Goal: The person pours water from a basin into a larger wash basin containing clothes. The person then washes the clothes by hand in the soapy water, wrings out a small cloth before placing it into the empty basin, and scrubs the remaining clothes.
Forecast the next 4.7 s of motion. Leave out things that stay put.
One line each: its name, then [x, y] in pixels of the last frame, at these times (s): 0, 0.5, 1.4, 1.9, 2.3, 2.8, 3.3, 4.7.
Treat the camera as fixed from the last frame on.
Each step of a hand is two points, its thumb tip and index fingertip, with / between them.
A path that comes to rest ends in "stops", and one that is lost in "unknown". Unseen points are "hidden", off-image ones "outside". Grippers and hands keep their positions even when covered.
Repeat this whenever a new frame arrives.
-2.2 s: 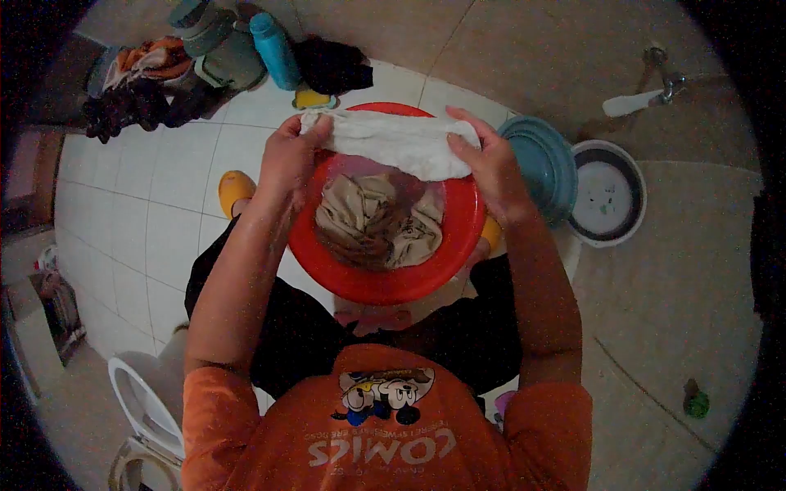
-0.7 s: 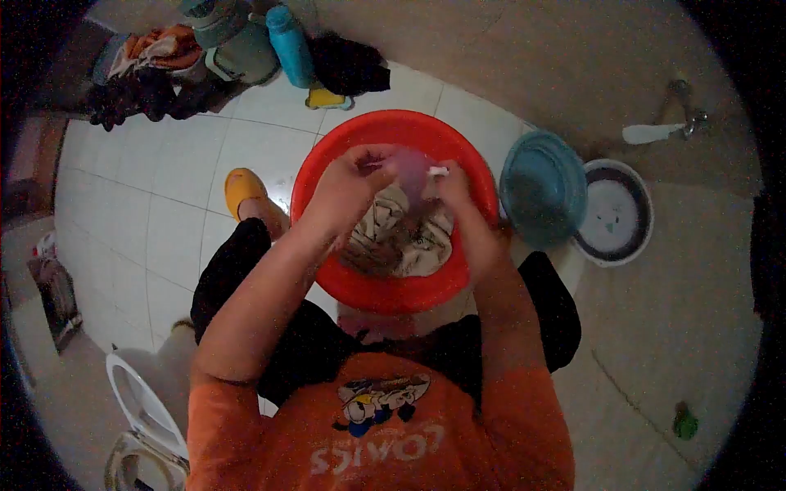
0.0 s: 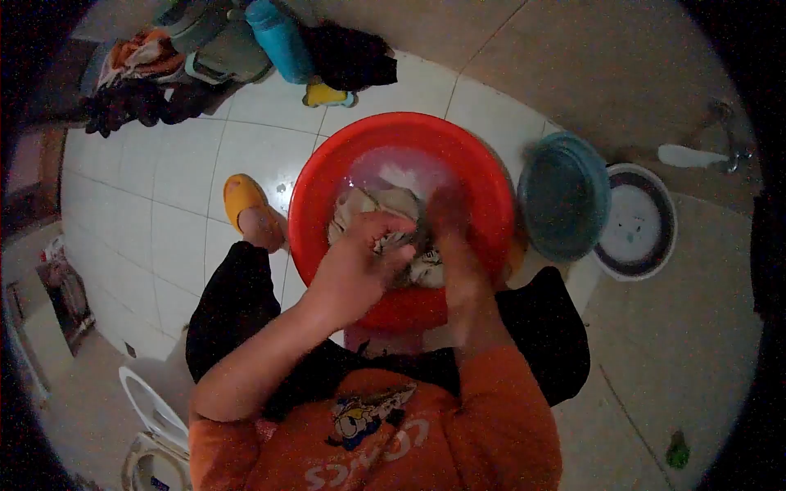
small white cloth: [403, 179] [426, 188] [446, 212] [410, 247] [405, 243] [408, 239] [435, 211] [395, 237]
left hand: [407, 253]/[406, 229] [411, 236]/[407, 215] [415, 235]/[425, 209] [398, 195]/[430, 218] [396, 190]/[417, 209] [402, 206]/[424, 218] [386, 179]/[406, 181] [410, 206]/[426, 211]
right hand: [429, 185]/[436, 180] [437, 191]/[438, 183] [478, 197]/[468, 174] [402, 204]/[405, 201] [398, 214]/[413, 207] [420, 202]/[423, 206] [469, 199]/[459, 181] [403, 235]/[412, 232]

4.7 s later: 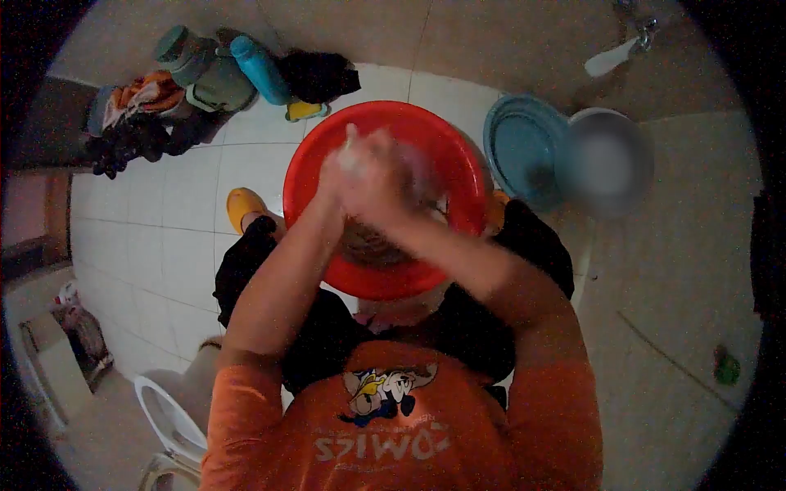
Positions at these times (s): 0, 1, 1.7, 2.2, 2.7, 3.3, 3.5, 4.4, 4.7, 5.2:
small white cloth: [351, 161] [369, 146] [365, 132] [355, 163] [336, 191] [376, 162] [392, 144] [370, 172] [380, 145] [370, 167]
left hand: [361, 142]/[375, 144] [365, 144]/[381, 134] [329, 121]/[345, 117] [350, 131]/[368, 147] [341, 135]/[363, 154] [358, 140]/[384, 151] [348, 137]/[380, 147] [358, 137]/[386, 147] [339, 130]/[384, 136] [358, 122]/[384, 136]
right hand: [351, 148]/[360, 149] [361, 144]/[361, 125] [368, 136]/[376, 113] [351, 158]/[362, 144] [332, 198]/[336, 179] [371, 126]/[385, 116] [382, 119]/[390, 116] [353, 158]/[364, 144] [377, 111]/[382, 109] [354, 165]/[361, 152]

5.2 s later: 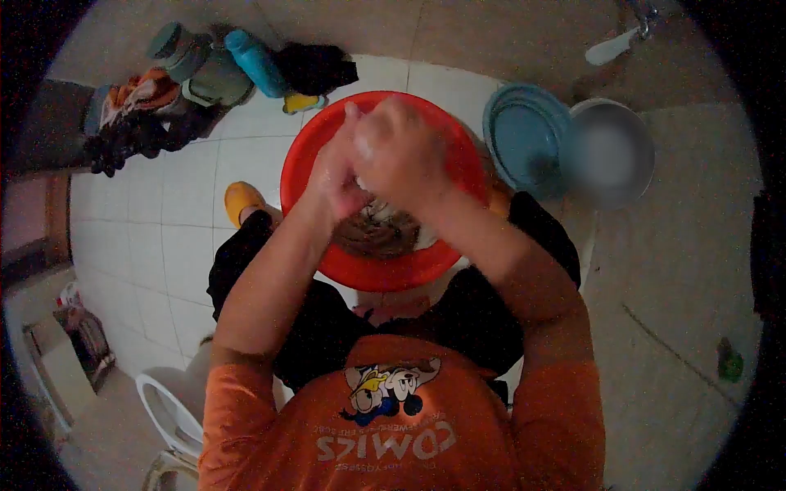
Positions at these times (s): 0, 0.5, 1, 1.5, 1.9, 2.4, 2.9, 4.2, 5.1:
small white cloth: [365, 160] [355, 159] [354, 144] [355, 168] [361, 133] [399, 158] [396, 156] [373, 146] [398, 172]
left hand: [352, 114]/[379, 127] [354, 124]/[377, 131] [329, 108]/[367, 110] [343, 117]/[370, 129] [321, 107]/[354, 108] [340, 136]/[352, 138] [328, 133]/[342, 137] [384, 166]/[369, 118] [371, 157]/[379, 134]
right hand: [348, 158]/[354, 144] [336, 177]/[337, 152] [344, 187]/[336, 132] [333, 165]/[352, 155] [371, 107]/[375, 112] [406, 165]/[413, 154] [414, 166]/[420, 152] [372, 186]/[382, 123] [427, 116]/[369, 149]

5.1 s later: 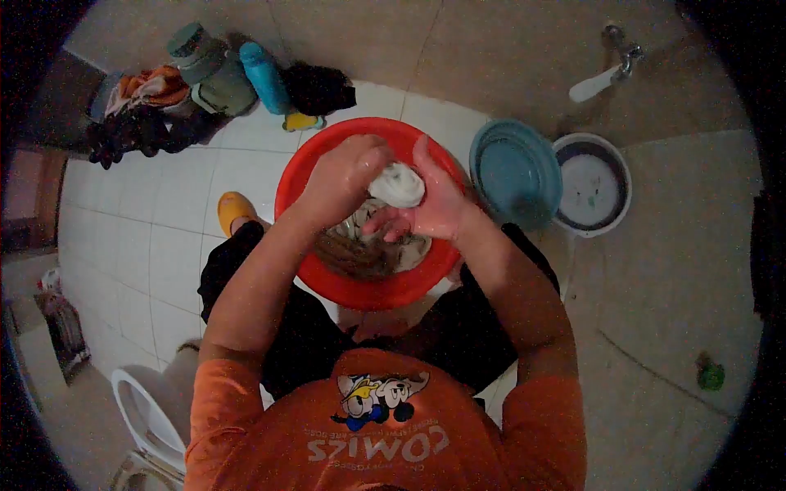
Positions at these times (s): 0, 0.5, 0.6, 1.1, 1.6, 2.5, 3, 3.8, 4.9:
small white cloth: [395, 184] [379, 191] [378, 185] [376, 181] [381, 155] [369, 183] [365, 190] [356, 156] [485, 160]
left hand: [372, 170]/[382, 150] [381, 186]/[384, 176] [375, 184]/[376, 176] [386, 192]/[384, 175] [361, 154]/[357, 141] [384, 193]/[379, 179] [390, 212]/[387, 210] [373, 169]/[360, 147] [377, 183]/[374, 169]
right hand: [424, 137]/[372, 162] [378, 221]/[376, 194] [390, 212]/[385, 183] [388, 169]/[392, 169] [401, 135]/[391, 143] [388, 174]/[385, 163] [377, 173]/[376, 165] [386, 177]/[382, 145] [569, 133]/[582, 125]

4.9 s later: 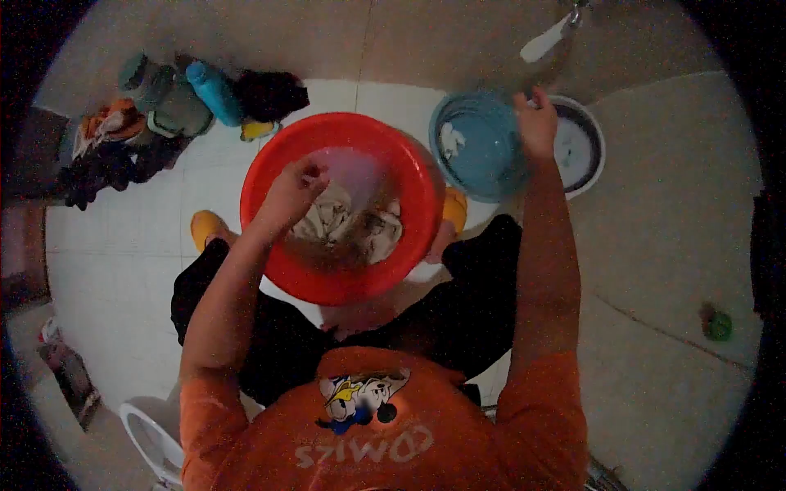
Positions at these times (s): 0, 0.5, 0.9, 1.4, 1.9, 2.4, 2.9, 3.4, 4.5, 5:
beige garment: [344, 227] [344, 227] [344, 227] [344, 227] [344, 227] [344, 227] [336, 243] [301, 218] outside [322, 234]
blue plastic basin: [480, 145] [480, 145] [480, 145] [480, 145] [475, 141] [469, 132] stops
left hand: [324, 180]/[321, 167] [336, 185]/[334, 171] [336, 182]/[333, 173] [327, 185]/[329, 169] [314, 189]/[312, 173] [305, 189]/[304, 177] [301, 198]/[297, 181] [306, 210]/[308, 181] [99, 313]/[161, 221] [288, 235]/[289, 241]
right hand: [523, 95]/[537, 85] [596, 12]/[594, 15] [599, 15]/[594, 14] [503, 122]/[507, 123] [464, 165]/[469, 164] [426, 155]/[434, 148] [371, 209]/[376, 205] [348, 186]/[329, 179] [419, 296]/[438, 221] [370, 213]/[358, 200]

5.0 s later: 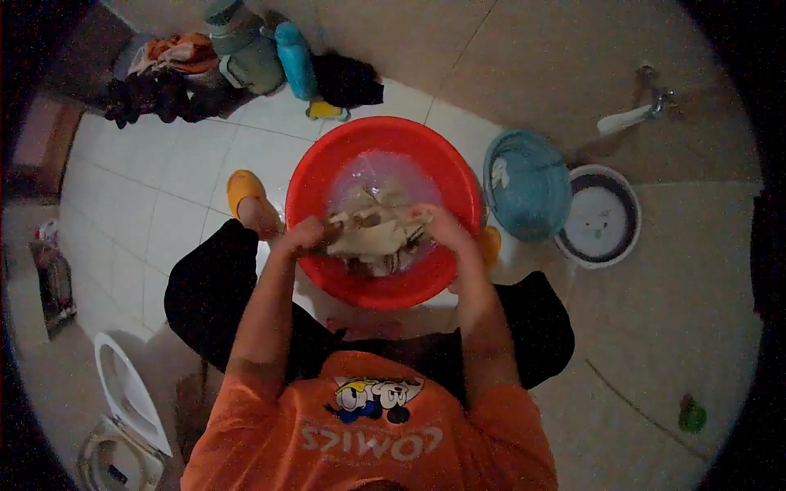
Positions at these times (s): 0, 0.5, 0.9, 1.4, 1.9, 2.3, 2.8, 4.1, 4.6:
beige garment: [376, 234] [375, 199] [374, 215] [381, 215] [377, 216] [384, 213] [384, 226] [383, 211] [379, 233]
left hand: [336, 223]/[333, 230] [359, 220]/[358, 190] [367, 245]/[372, 223] [361, 193]/[351, 180] [364, 182]/[358, 176] [375, 172]/[380, 172] [368, 214]/[363, 216] [360, 187]/[355, 181] [361, 218]/[360, 209]
right hand: [420, 228]/[412, 211] [391, 222]/[398, 191] [374, 240]/[389, 221] [414, 189]/[430, 184] [395, 195]/[403, 188] [370, 190]/[374, 183] [364, 209]/[369, 209] [397, 191]/[394, 171] [383, 225]/[393, 223]

